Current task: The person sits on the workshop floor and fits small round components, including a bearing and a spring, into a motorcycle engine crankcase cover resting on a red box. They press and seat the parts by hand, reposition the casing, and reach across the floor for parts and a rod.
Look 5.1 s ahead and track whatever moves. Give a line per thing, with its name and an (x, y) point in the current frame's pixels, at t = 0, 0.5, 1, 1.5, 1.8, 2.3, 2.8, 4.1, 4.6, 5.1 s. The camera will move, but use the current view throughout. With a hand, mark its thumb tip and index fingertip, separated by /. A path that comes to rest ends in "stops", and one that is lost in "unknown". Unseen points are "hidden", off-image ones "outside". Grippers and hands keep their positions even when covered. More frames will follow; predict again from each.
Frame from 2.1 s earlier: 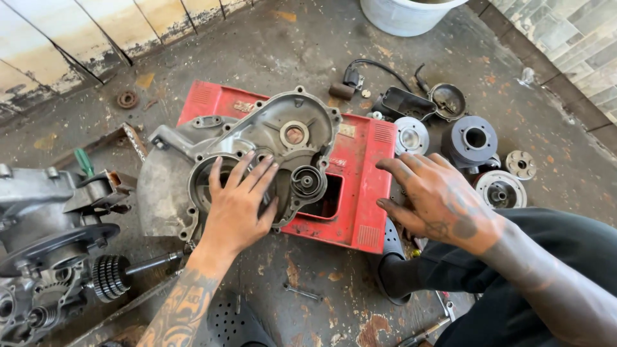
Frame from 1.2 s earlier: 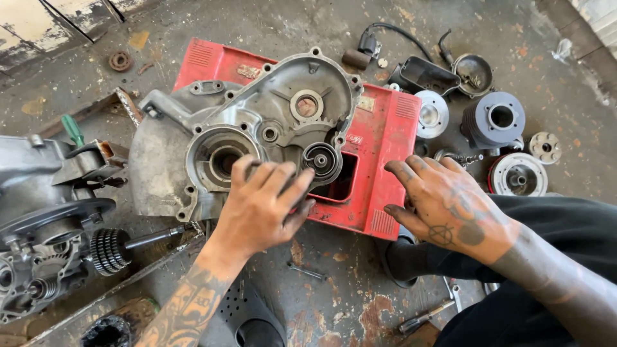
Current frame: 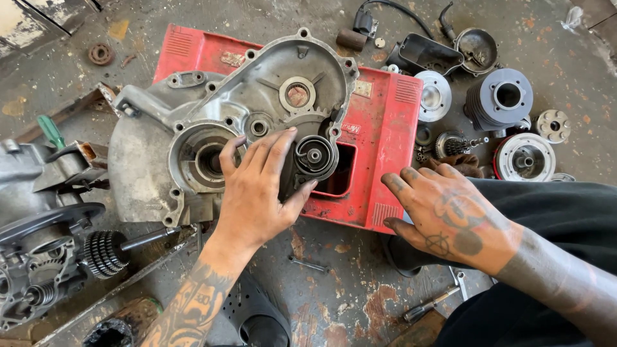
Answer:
left hand: (313, 182)/(296, 127) (321, 194)/(298, 130) (317, 188)/(300, 134) (301, 175)/(287, 144) (306, 170)/(293, 146) (302, 164)/(295, 136) (301, 164)/(298, 136) (320, 188)/(306, 128) (298, 189)/(307, 133) (292, 199)/(295, 123)
right hand: (390, 227)/(395, 187) (386, 237)/(387, 199) (385, 236)/(386, 201) (385, 237)/(386, 203) (385, 235)/(388, 202) (391, 235)/(385, 198) (391, 234)/(385, 197) (378, 217)/(384, 185) (301, 189)/(337, 139) (293, 160)/(323, 134)

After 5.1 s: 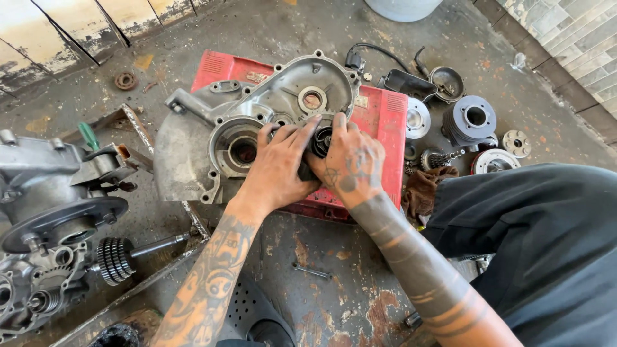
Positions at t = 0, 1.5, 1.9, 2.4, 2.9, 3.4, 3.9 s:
grey metal crankcase half: (255, 130) (260, 124) (258, 124) (255, 127) (255, 125) (251, 134) (246, 145)
left hand: (314, 181)/(319, 116) (310, 187)/(317, 135) (308, 183)/(315, 137) (311, 180)/(318, 130) (303, 181)/(314, 136) (306, 182)/(311, 145) (299, 163)/(303, 151)
right hand: (312, 152)/(337, 130) (309, 133)/(327, 126) (299, 137)/(333, 121) (304, 132)/(337, 124) (304, 136)/(324, 125) (301, 146)/(315, 133) (295, 153)/(303, 139)

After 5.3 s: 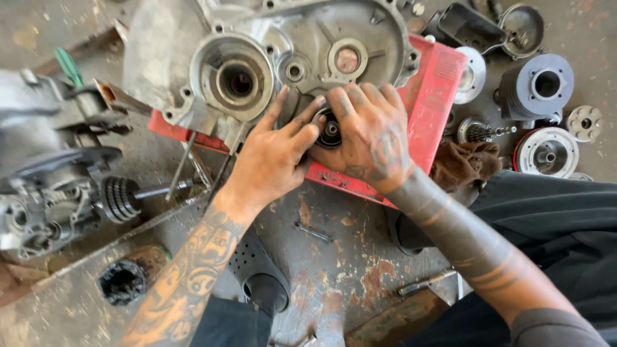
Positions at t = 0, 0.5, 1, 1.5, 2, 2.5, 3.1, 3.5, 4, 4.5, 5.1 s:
grey metal crankcase half: (270, 67) (284, 73) (282, 69) (265, 70) (274, 74) stops
left hand: (307, 152)/(320, 121) (313, 172)/(334, 98) (332, 163)/(327, 93) (327, 157)/(331, 103) (324, 161)/(331, 100) (310, 144)/(306, 55) (323, 166)/(325, 98) (320, 159)/(324, 97) (332, 163)/(332, 92) (337, 157)/(340, 105) (335, 162)/(338, 88)
right hand: (312, 130)/(332, 100) (362, 170)/(391, 94) (442, 163)/(440, 84) (431, 166)/(439, 89) (449, 177)/(440, 100) (451, 155)/(453, 95) (437, 157)/(447, 98) (438, 160)/(440, 101) (438, 158)/(442, 100) (441, 156)/(452, 106) (445, 152)/(459, 106)

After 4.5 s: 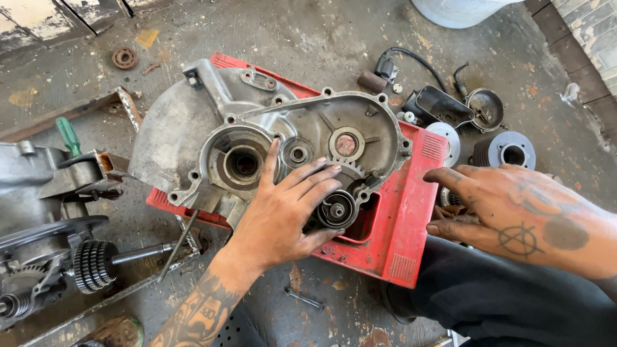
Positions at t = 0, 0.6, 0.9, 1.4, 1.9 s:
grey metal crankcase half: (272, 147) (272, 147) (272, 147) (272, 147) (287, 157)
left hand: (337, 229)/(339, 183) (337, 236)/(338, 169) (272, 166)/(251, 102) (253, 177)/(223, 115) (302, 218)/(295, 157)
right hand: (434, 228)/(437, 181) (437, 225)/(443, 181) (451, 219)/(445, 172) (447, 206)/(458, 175) (493, 195)/(504, 165)

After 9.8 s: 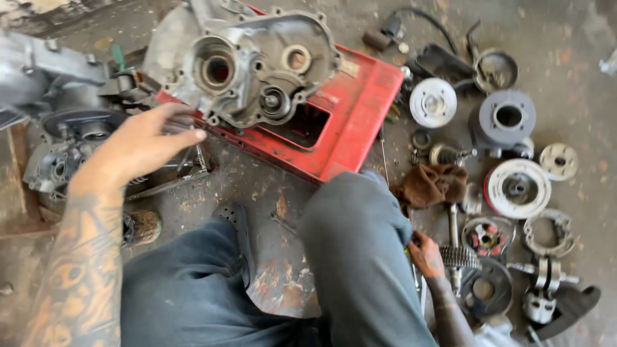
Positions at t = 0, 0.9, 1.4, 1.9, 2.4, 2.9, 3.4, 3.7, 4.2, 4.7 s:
grey metal crankcase half: (241, 66) (241, 66) (203, 71) (210, 70) (217, 67) (217, 73) (217, 73) (212, 74) (221, 75) (226, 79)
yellow-handled tool: (410, 251) (387, 254) (387, 254) (387, 254) (387, 254) (387, 254) (387, 254) (387, 254) hidden hidden
left hand: (196, 138)/(189, 114) (204, 186)/(200, 161) (221, 172)/(222, 151) (222, 172)/(221, 150) (220, 172)/(220, 150) (217, 172)/(218, 151) (218, 172)/(218, 153) (217, 166)/(216, 146) (250, 151)/(217, 86) (261, 139)/(229, 80)
right hand: (409, 242)/(412, 236) (317, 109)/(307, 89) (233, 114)/(223, 79) (234, 131)/(227, 92) (239, 127)/(245, 91) (240, 127)/(247, 92) (248, 128)/(245, 82) (269, 70)/(263, 45) (283, 95)/(277, 70) (277, 104)/(274, 82)

